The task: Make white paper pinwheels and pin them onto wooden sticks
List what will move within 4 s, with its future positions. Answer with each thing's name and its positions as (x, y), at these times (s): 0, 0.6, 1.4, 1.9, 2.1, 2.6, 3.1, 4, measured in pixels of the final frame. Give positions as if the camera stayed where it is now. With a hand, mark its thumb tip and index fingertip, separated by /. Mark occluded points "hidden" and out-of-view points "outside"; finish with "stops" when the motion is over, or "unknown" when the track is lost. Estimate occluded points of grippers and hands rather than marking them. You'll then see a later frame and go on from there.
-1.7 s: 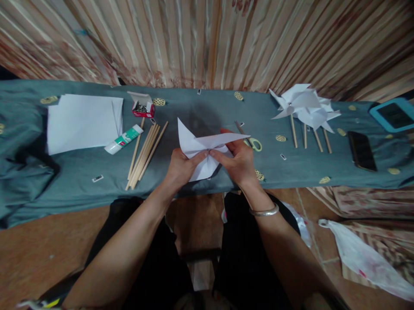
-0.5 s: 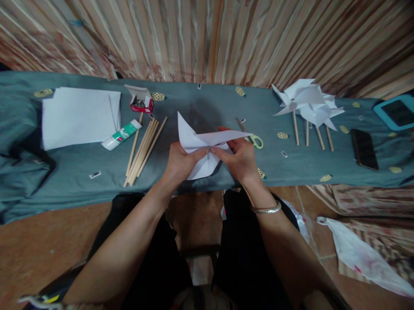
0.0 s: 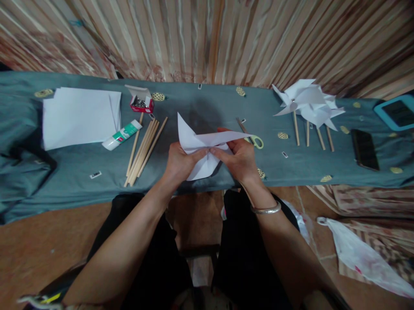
white paper pinwheel: (208, 151) (208, 151) (207, 150) (206, 152) (206, 153) (203, 156) (203, 157) (221, 160)
left hand: (210, 151)/(206, 145) (210, 150)/(205, 144) (208, 149)/(205, 144) (210, 152)/(204, 148) (210, 155)/(204, 147) (205, 158)/(202, 150) (205, 160)/(202, 152) (159, 141)/(162, 131)
right hand: (210, 149)/(213, 135) (209, 149)/(212, 136) (208, 148)/(212, 134) (207, 150)/(212, 140) (207, 151)/(212, 141) (203, 156)/(209, 145) (204, 157)/(210, 145) (223, 162)/(226, 146)

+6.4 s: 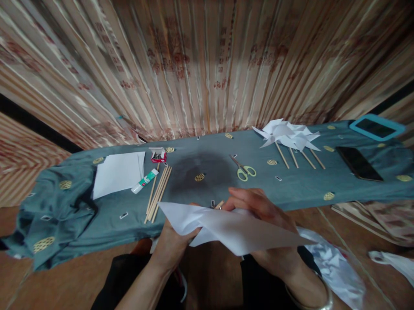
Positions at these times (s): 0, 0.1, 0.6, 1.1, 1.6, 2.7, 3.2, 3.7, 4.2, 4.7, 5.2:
white paper pinwheel: (217, 226) (217, 227) (217, 227) (218, 206) (216, 199) (196, 205) stops
wooden stick: (188, 232) (188, 233) (188, 233) (191, 242) (194, 252) (191, 254) (192, 251) (191, 245) stops
left hand: (206, 224)/(203, 211) (207, 225)/(203, 213) (207, 226)/(200, 210) (211, 225)/(208, 219) (212, 221)/(210, 220) (198, 225)/(195, 224) (201, 223)/(199, 225) (198, 221)/(199, 225) stops
right hand: (226, 221)/(232, 191) (227, 222)/(232, 192) (229, 221)/(232, 192) (223, 207)/(225, 190) (217, 201)/(219, 196) (197, 206)/(196, 202) (198, 207)/(198, 204) (199, 205)/(199, 204) (198, 206)/(198, 206) (198, 206)/(197, 205) (198, 206)/(202, 201)

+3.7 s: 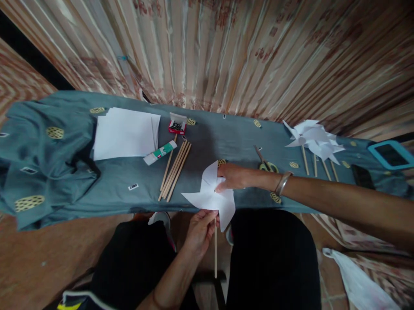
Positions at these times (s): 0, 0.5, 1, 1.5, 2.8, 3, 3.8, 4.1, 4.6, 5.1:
wooden stick: (215, 234) (214, 231) (215, 234) (214, 232) (212, 232) (211, 232) (210, 233) (208, 232) stops
left hand: (222, 210)/(217, 211) (220, 209)/(217, 211) (220, 209)/(217, 211) (221, 210)/(217, 211) (219, 207)/(222, 219) stops

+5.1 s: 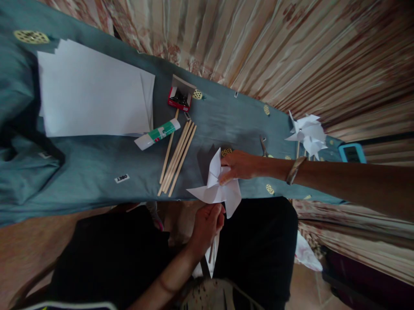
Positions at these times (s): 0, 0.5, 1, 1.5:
white paper pinwheel: (218, 182) (221, 183) (225, 180) (229, 183)
wooden stick: (213, 226) (218, 230) (224, 227) (224, 231)
left hand: (225, 201)/(225, 214) (229, 203)/(228, 213) (235, 203)/(228, 207) (237, 207)/(230, 205)
right hand: (221, 183)/(220, 177) (223, 185)/(222, 180) (231, 172)/(225, 168) (251, 186)/(246, 177)

